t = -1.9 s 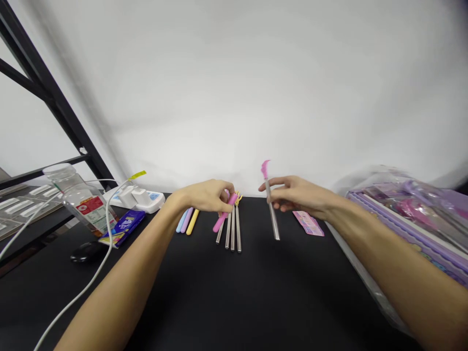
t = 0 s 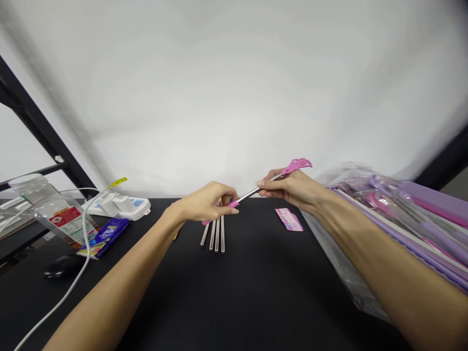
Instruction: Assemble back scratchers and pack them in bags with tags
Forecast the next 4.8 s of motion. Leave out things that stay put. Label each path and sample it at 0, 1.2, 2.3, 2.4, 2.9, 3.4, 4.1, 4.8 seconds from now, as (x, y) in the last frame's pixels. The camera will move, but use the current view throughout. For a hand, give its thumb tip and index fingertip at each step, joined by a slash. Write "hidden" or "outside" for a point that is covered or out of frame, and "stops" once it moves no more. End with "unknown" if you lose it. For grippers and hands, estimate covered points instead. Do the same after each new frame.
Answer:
metal telescopic rod with pink claw: (272, 181) (267, 202) (259, 201) (260, 202) (268, 200) (262, 198) (257, 191) (236, 183)
pink handle grip: (220, 213) (209, 203) (221, 204) (223, 205) (221, 198) (190, 192) (156, 186) (110, 176)
left hand: (240, 212)/(236, 209) (227, 210)/(222, 208) (242, 209)/(237, 214) (244, 210)/(240, 215) (237, 205)/(240, 199) (221, 197)/(221, 196) (232, 198)/(227, 199) (219, 189)/(209, 191)
right hand: (256, 185)/(263, 186) (269, 215)/(282, 221) (251, 210)/(272, 217) (252, 210)/(275, 216) (266, 207)/(272, 210) (277, 208)/(278, 210) (264, 199)/(290, 201) (280, 196)/(303, 194)

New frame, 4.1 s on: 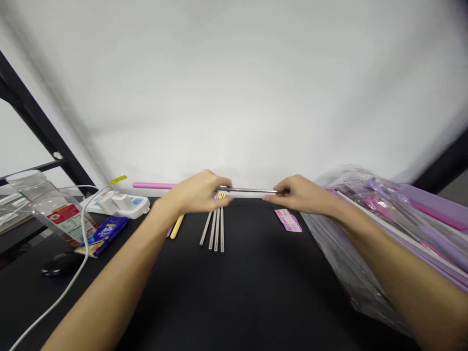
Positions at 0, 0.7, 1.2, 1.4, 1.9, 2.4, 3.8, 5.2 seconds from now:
metal telescopic rod with pink claw: (257, 191) (236, 183) (237, 195) (250, 188) (242, 191) (249, 184) (245, 195) (227, 183)
pink handle grip: (156, 185) (110, 174) (136, 188) (161, 183) (144, 177) (162, 180) (176, 186) (73, 162)
left hand: (232, 198)/(227, 199) (219, 189)/(209, 191) (239, 199)/(235, 197) (221, 190)/(212, 192) (219, 189)/(219, 191) (198, 183)/(197, 180) (220, 196)/(214, 196) (207, 178)/(206, 182)
right hand: (264, 200)/(289, 202) (279, 196)/(303, 195) (263, 200)/(280, 203) (275, 196)/(288, 197) (275, 203)/(288, 207) (281, 190)/(286, 194) (268, 203)/(268, 207) (267, 195)/(288, 197)

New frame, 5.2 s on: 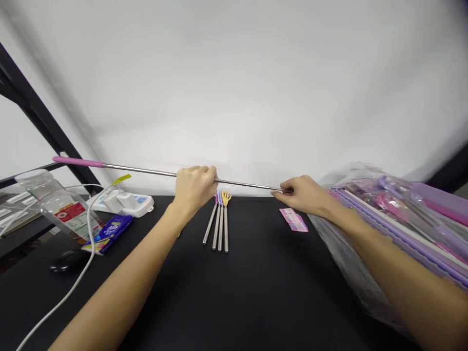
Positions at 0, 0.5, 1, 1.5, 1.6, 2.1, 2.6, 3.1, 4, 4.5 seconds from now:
metal telescopic rod with pink claw: (230, 182) (259, 188) (273, 192) (265, 184) (266, 188) (269, 200) (272, 190) (272, 186) (281, 189) (275, 186)
pink handle grip: (78, 161) (151, 181) (190, 190) (189, 179) (189, 184) (228, 197) (194, 177) (159, 182) (211, 187) (213, 189)
left hand: (210, 177)/(209, 181) (209, 180)/(209, 183) (219, 187)/(216, 189) (204, 180)/(198, 184) (203, 183)/(200, 187) (242, 200)/(239, 199) (212, 183)/(215, 185) (214, 187)/(210, 185) (213, 187)/(207, 191) (228, 191)/(217, 195)
right hand: (272, 194)/(294, 197) (283, 192)/(299, 195) (278, 195)/(290, 198) (294, 188)/(315, 197) (294, 192)/(315, 198) (263, 202)/(275, 207) (275, 202)/(287, 207) (285, 190)/(305, 199) (286, 192)/(299, 198) (289, 188)/(306, 199)

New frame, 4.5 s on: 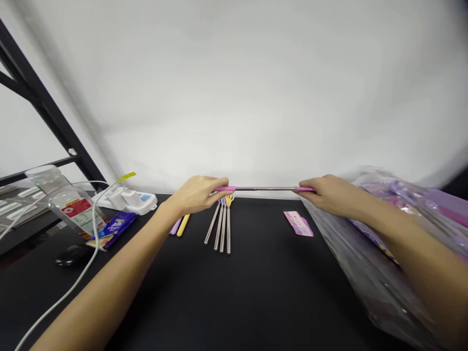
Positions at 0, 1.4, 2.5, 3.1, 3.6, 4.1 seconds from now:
metal telescopic rod with pink claw: (279, 188) (287, 209) (297, 207) (296, 182) (301, 151) (280, 209)
pink handle grip: (216, 189) (243, 213) (249, 217) (262, 231) (300, 211) (333, 213)
long clear plastic bag: hidden hidden hidden (311, 253) (272, 225) (245, 201)
left hand: (231, 192)/(220, 195) (261, 216)/(268, 212) (275, 217)/(278, 214) (284, 202)/(292, 212) (271, 189)/(266, 190) (246, 193)/(238, 178)
right hand: (294, 191)/(311, 202) (334, 222)/(337, 220) (337, 229)/(334, 224) (285, 200)/(280, 192) (299, 166)/(287, 175) (307, 217)/(291, 214)

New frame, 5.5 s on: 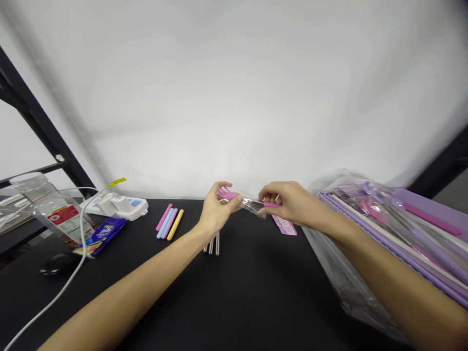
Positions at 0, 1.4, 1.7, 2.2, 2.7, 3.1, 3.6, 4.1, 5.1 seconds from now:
metal telescopic rod with pink claw: (241, 199) (212, 170) (212, 172) (219, 169) (224, 184) (236, 208) (257, 260) (259, 270) (257, 268)
pink handle grip: (278, 207) (244, 201) (244, 199) (254, 206) (257, 218) (271, 255) (275, 325) (276, 332) (269, 331)
long clear plastic bag: (243, 201) (226, 188) (228, 189) (226, 180) (235, 194) (256, 236) (266, 289) (266, 293) (263, 290)
pink paper tag: hidden hidden hidden hidden hidden hidden (285, 224) (277, 217) (269, 205)
left hand: (247, 195)/(232, 186) (250, 197)/(243, 192) (250, 196)/(243, 194) (262, 223)/(253, 202) (224, 172)/(225, 163) (233, 189)/(224, 172) (261, 234)/(260, 199) (263, 247)/(266, 206) (263, 245)/(260, 195)
right hand: (260, 211)/(263, 204) (271, 227)/(265, 215) (263, 224)/(262, 216) (260, 218)/(262, 207) (267, 228)/(274, 232) (284, 260)/(287, 254) (283, 226)/(278, 210) (276, 216)/(280, 213) (264, 203)/(266, 201)

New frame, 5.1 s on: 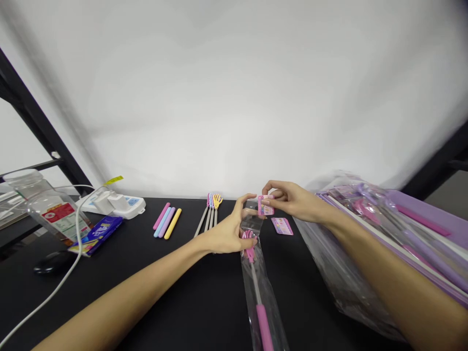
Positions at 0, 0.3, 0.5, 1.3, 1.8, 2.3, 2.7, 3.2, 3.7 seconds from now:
metal telescopic rod with pink claw: (253, 267) (250, 263) (246, 260) (244, 260) (242, 259) (246, 252) (253, 227) (369, 180) (395, 217)
pink handle grip: (264, 329) (249, 327) (235, 324) (231, 325) (224, 326) (242, 320) (286, 300) (419, 238) (465, 281)
long clear plastic bag: (258, 289) (250, 289) (242, 287) (238, 288) (234, 288) (244, 284) (273, 273) (392, 208) (423, 243)
pink paper tag: (266, 205) (267, 203) (266, 210) (260, 215) (260, 219) (253, 211) (243, 190) (348, 138) (367, 179)
left hand: (259, 244)/(257, 194) (261, 242)/(258, 204) (261, 242)/(257, 210) (261, 241)/(258, 206) (259, 241)/(258, 208) (260, 230)/(252, 202) (255, 203)/(243, 190) (325, 191)/(309, 182) (376, 234)/(372, 221)
right hand: (261, 202)/(263, 201) (262, 202)/(260, 200) (261, 210)/(260, 200) (261, 208)/(257, 205) (260, 213)/(263, 212) (259, 207)/(261, 205) (257, 206)/(268, 200) (368, 196)/(376, 192) (391, 223)/(397, 227)

